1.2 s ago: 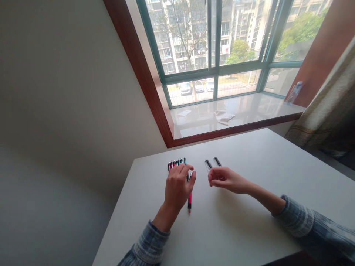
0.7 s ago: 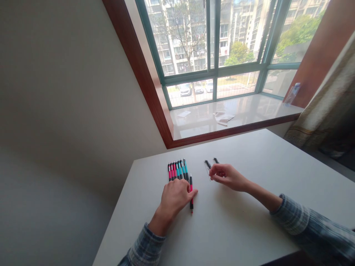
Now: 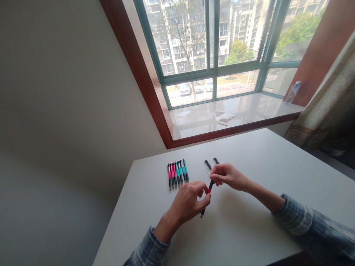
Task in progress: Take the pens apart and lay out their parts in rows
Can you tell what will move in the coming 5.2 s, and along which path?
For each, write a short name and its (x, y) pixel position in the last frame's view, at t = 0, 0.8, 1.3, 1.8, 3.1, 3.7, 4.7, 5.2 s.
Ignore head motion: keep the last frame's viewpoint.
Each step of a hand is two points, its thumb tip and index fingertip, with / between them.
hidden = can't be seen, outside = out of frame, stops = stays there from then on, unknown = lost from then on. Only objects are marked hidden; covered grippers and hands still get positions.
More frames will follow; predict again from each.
pink pen barrel: (208, 192) (207, 184) (205, 183) (206, 184) (206, 185) (199, 179) (207, 181) (205, 179)
black pen grip section: (211, 185) (211, 181) (209, 179) (210, 180) (210, 180) (204, 173) (209, 177) (207, 174)
small silver pen tip: hidden hidden (212, 176) (214, 176) (224, 158) hidden (225, 157) (225, 157)
left hand: (209, 195)/(207, 199) (208, 183)/(213, 186) (207, 182)/(211, 186) (208, 183)/(210, 188) (209, 185)/(210, 187) (203, 180)/(204, 181) (206, 180)/(206, 192) (203, 179)/(205, 188)
right hand: (211, 179)/(212, 180) (212, 175)/(222, 185) (213, 176)/(214, 180) (215, 177)/(210, 173) (227, 159)/(222, 158) (218, 166)/(219, 165) (207, 171)/(220, 177) (211, 173)/(208, 167)

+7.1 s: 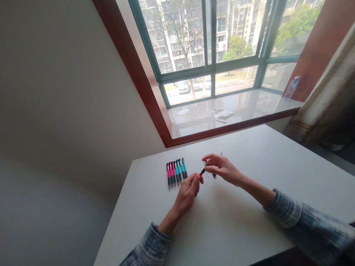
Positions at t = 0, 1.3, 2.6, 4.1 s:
pink pen barrel: (200, 175) (200, 181) (203, 183) (203, 179)
black pen grip section: (204, 171) (224, 148) (224, 155) (225, 159)
thin pen refill: hidden (197, 171) (203, 169) (208, 170)
left hand: (200, 176)/(202, 185) (198, 179)/(204, 179) (203, 183)/(208, 182) (203, 181)/(206, 174)
right hand: (205, 170)/(202, 162) (222, 145)/(221, 143) (222, 157)/(222, 155) (217, 154)/(218, 152)

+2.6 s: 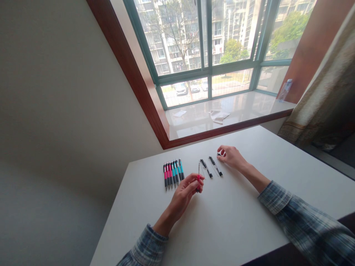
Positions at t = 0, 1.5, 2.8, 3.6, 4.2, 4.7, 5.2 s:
thin pen refill: (199, 168) (203, 168) (204, 169) (202, 168) (200, 165) (203, 162) (198, 159)
left hand: (199, 181)/(204, 180) (199, 179)/(202, 173) (200, 180)/(204, 173) (200, 178)/(202, 173) (200, 176)/(200, 180) stops
right hand: (218, 156)/(218, 154) (213, 152)/(213, 151) (219, 155)/(220, 156) (203, 166)/(203, 169) (203, 165)/(202, 167) (205, 160)/(206, 164) (199, 174)/(198, 176)

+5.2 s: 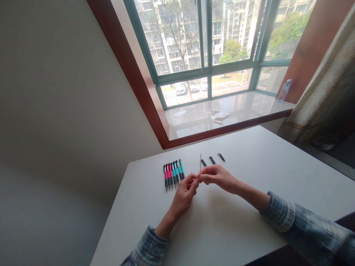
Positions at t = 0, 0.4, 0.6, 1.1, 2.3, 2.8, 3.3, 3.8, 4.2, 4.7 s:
pink pen barrel: hidden hidden hidden hidden (199, 189) (206, 186) (208, 176) (217, 173) (242, 160) (236, 162)
thin pen refill: (200, 166) (202, 154) (207, 155) (215, 161) (229, 170) stops
left hand: (201, 179)/(202, 186) (198, 179)/(199, 185) (197, 179)/(198, 185) (200, 181)/(201, 187) (200, 180)/(199, 179) (201, 179)/(197, 180) (203, 181)/(201, 178) (208, 185)/(205, 183) (203, 189)/(200, 187) (207, 188)/(205, 186)
right hand: (201, 179)/(199, 180) (213, 165)/(213, 164) (221, 165)/(219, 164) (224, 169)/(221, 167) (224, 167)/(223, 169) (213, 195)/(210, 189) (218, 174)/(216, 171) (226, 171)/(228, 169) (248, 161)/(248, 158) (241, 166)/(237, 162)

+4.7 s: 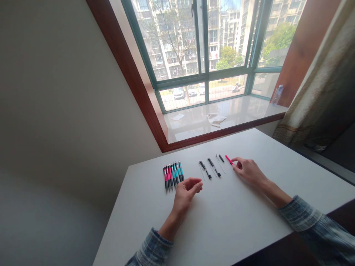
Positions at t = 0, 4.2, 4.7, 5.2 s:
pink pen barrel: (230, 161) (226, 170) stops
right hand: (234, 165)/(231, 162) (220, 173)/(222, 170) (224, 166)/(221, 166) (222, 160)/(220, 160)

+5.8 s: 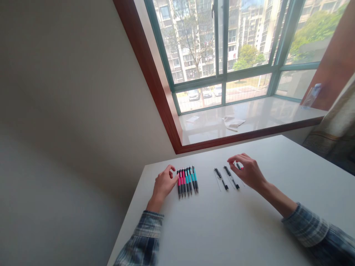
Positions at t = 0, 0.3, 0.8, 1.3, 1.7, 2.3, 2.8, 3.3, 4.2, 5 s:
pink pen with black grip: (179, 182) (176, 182) (171, 187) (201, 175) (209, 185) (210, 182) stops
small silver pen tip: (180, 199) (184, 195) (183, 194) (213, 167) (224, 178) (221, 174) (223, 176) (224, 174) (246, 161) (247, 160)
left hand: (177, 175)/(176, 173) (175, 179)/(176, 177) (174, 188)/(175, 190) (200, 177)/(201, 175) (212, 186)/(215, 183) (209, 182)/(213, 183) (210, 184)/(214, 184) (210, 183)/(214, 185) (210, 186)/(214, 189) (215, 185)/(215, 188)
right hand: (232, 164)/(228, 164) (231, 165)/(227, 165) (231, 165)/(227, 165) (221, 173)/(231, 177) (222, 173)/(233, 183) (222, 176)/(222, 177) (222, 178)/(221, 178) (225, 174)/(224, 174) (250, 163)/(244, 161) (215, 176)/(229, 184)

